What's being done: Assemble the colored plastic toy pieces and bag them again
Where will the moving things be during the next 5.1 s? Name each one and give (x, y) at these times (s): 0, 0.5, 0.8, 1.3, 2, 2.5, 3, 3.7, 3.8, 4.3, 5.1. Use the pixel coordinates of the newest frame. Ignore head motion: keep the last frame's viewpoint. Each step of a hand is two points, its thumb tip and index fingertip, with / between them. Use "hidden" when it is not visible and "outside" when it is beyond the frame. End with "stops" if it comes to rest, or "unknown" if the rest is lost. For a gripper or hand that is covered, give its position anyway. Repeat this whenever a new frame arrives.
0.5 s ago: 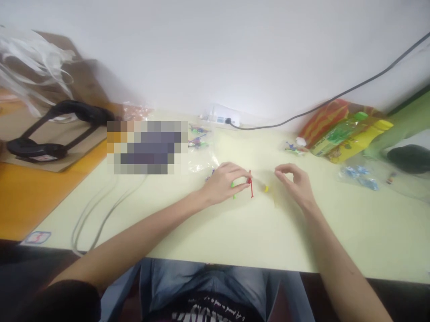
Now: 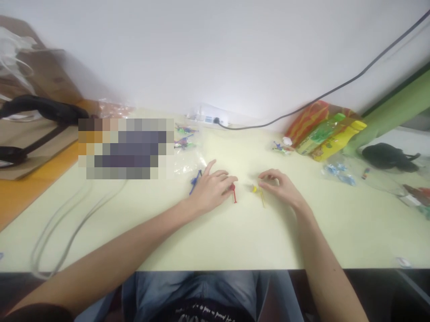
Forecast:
red plastic toy piece: (234, 190) (226, 188) (224, 192) stops
yellow plastic toy hub: (255, 189) (254, 189) (254, 189) (253, 190) (243, 190) (234, 190) (232, 186) (230, 181) (230, 182) (228, 178) (224, 176)
yellow plastic toy stick: (262, 199) (262, 199) (262, 199) (262, 199) (261, 196) (261, 195) (251, 187) (254, 169) (248, 174) (238, 182) (227, 183)
left hand: (230, 189)/(237, 185) (225, 190)/(232, 184) (222, 193)/(226, 178) (214, 171)/(219, 172) (243, 203)/(253, 191) (235, 197)/(241, 189) (233, 193)/(235, 184) (231, 188)/(229, 181) (231, 188)/(230, 181) (228, 184)/(226, 178) (226, 180)/(224, 174)
right hand: (258, 185)/(259, 180) (257, 195)/(254, 185) (254, 196)/(253, 188) (254, 195)/(252, 190) (249, 197)/(249, 193) (260, 190)/(268, 196) (249, 186)/(252, 191) (251, 170)/(254, 175) (245, 173)/(246, 177) (233, 184)/(230, 181) (228, 189)/(223, 178)

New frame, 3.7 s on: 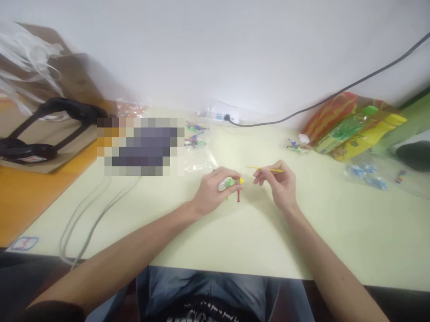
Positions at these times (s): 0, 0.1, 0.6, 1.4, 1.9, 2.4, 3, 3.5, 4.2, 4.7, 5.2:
yellow plastic toy hub: (241, 181) (241, 182) (239, 178) (235, 175) (249, 189) (260, 187) (257, 187) (254, 187) hidden hidden hidden
yellow plastic toy stick: (267, 169) (261, 173) (249, 182) (237, 183) (252, 196) (261, 193) (258, 191) (256, 190) hidden hidden hidden
blue plastic toy piece: (205, 181) (205, 181) (205, 181) (205, 181) (205, 181) (205, 181) (205, 181) (198, 188) (225, 162) (218, 168) (206, 179)
clear plastic bag: (200, 160) (200, 160) (200, 160) (200, 160) (200, 160) (200, 160) (193, 161) (186, 174) (191, 175) (196, 179) (196, 176)
left hand: (242, 188)/(240, 180) (242, 188)/(240, 180) (238, 184)/(237, 177) (237, 180)/(235, 173) (248, 194)/(248, 187) (209, 157)/(213, 152) (205, 165)/(201, 147) (195, 184)/(190, 163) (199, 161)/(199, 163) (197, 175)/(205, 169) (207, 176)/(205, 156)
right hand: (264, 170)/(267, 175) (257, 173)/(258, 177) (244, 183)/(240, 181) (239, 189)/(233, 177) (252, 177)/(248, 167) (256, 178)/(254, 174) (238, 176)/(236, 179) (200, 186)/(202, 186) (229, 169)/(229, 162) (227, 173)/(225, 173) (224, 176)/(214, 182)

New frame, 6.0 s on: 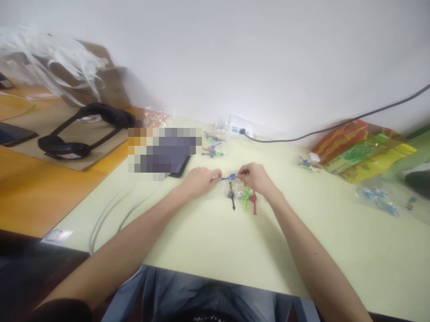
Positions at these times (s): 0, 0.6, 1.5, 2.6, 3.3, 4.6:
blue plastic toy piece: (232, 177) (229, 177) hidden (219, 172) (214, 174) (214, 174)
black plastic toy piece: (231, 195) (231, 195) (231, 195) (231, 195) (228, 195) (240, 180)
clear plastic bag: (216, 182) (217, 185) (218, 184) (216, 180) (220, 174) (221, 178)
left hand: (219, 179)/(219, 179) (223, 185)/(224, 187) (224, 177)/(227, 177) (219, 190)/(224, 170) (218, 186)/(220, 164) (221, 192)/(220, 165)
right hand: (240, 177)/(238, 180) (239, 179)/(238, 182) (225, 175)/(223, 177) (221, 174)/(225, 166) (228, 202)/(228, 198) (250, 180)/(248, 180)

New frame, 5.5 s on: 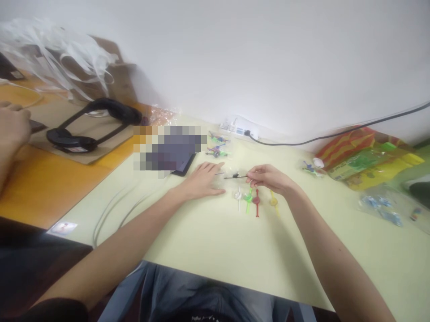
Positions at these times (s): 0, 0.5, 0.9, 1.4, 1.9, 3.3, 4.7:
black plastic toy piece: (235, 176) (223, 183) (214, 185) stops
white plastic toy piece: (238, 196) (238, 196) (238, 196) (238, 196) (236, 195) (219, 182) (219, 182)
right hand: (247, 177)/(248, 178) (234, 181)/(236, 182) (226, 186)/(225, 190) (238, 198)/(246, 204) (247, 212)/(244, 219) (252, 181)/(251, 184) (245, 180)/(244, 179)

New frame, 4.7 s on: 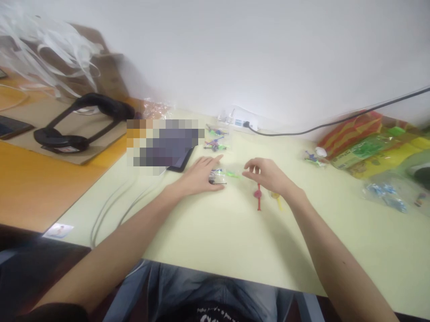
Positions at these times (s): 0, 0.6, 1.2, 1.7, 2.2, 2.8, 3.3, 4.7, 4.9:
red plastic toy piece: (258, 195) (258, 195) (258, 195) (258, 195) (254, 196) (237, 174) (218, 180) stops
green plastic toy piece: (230, 174) (232, 174) (216, 171) stops
right hand: (244, 173)/(243, 172) (246, 176)/(244, 180) (235, 171)/(233, 176) (248, 172)/(248, 176) (264, 207)/(262, 214) (253, 169)/(250, 175) (239, 175)/(230, 175) (283, 208)/(282, 210) (283, 202)/(281, 204)

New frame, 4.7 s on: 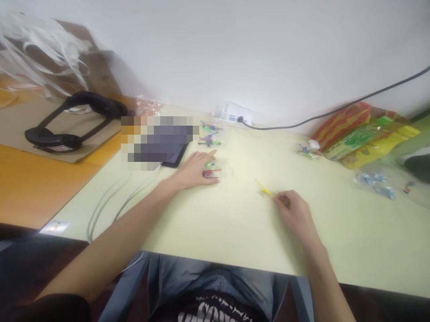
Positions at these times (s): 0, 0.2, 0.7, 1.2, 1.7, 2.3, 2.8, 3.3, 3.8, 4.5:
red plastic toy piece: (209, 174) (209, 174) (209, 174) (209, 174) (209, 174) (219, 190) (218, 191) (220, 190) (224, 190) (227, 192)
yellow plastic toy hub: (265, 191) (265, 186) (229, 167) (217, 169) (217, 169) (222, 182) (221, 181) (222, 179) (224, 180) (226, 181)
yellow plastic toy stick: (265, 191) (265, 186) (230, 167) (218, 169) (218, 169) (221, 182) (221, 181) (221, 180) (223, 181) (225, 182)
blue plastic toy piece: hidden hidden hidden hidden hidden (205, 187) (204, 187) (205, 188) (207, 193) (210, 196)
black plastic toy piece: (208, 176) (208, 176) (208, 176) (208, 176) (208, 176) (217, 196) (216, 197) (219, 196) (224, 197) (228, 198)
white plastic toy piece: hidden hidden hidden hidden hidden (212, 190) (210, 190) (212, 191) (215, 194) (219, 196)
green plastic toy piece: (210, 165) (210, 165) (210, 165) (210, 165) (210, 165) (214, 182) (213, 182) (213, 182) (215, 185) (216, 187)
clear plastic bag: (216, 170) (216, 169) (216, 169) (215, 170) (222, 172) (218, 185) (217, 184) (218, 184) (219, 187) (222, 186)
left hand: (218, 182)/(219, 152) (218, 182)/(219, 151) (218, 182)/(219, 151) (219, 180)/(221, 153) (226, 180)/(227, 154) (224, 163)/(224, 161) (221, 162)/(217, 164) (219, 161)/(215, 164) stops
right hand: (276, 199)/(276, 202) (275, 193)/(275, 196) (241, 165)/(238, 169) (229, 165)/(225, 166) (236, 177)/(235, 179) (242, 172)/(240, 177) (239, 175)/(242, 177) (239, 175)/(242, 162) (237, 172)/(235, 179) (240, 171)/(240, 180)

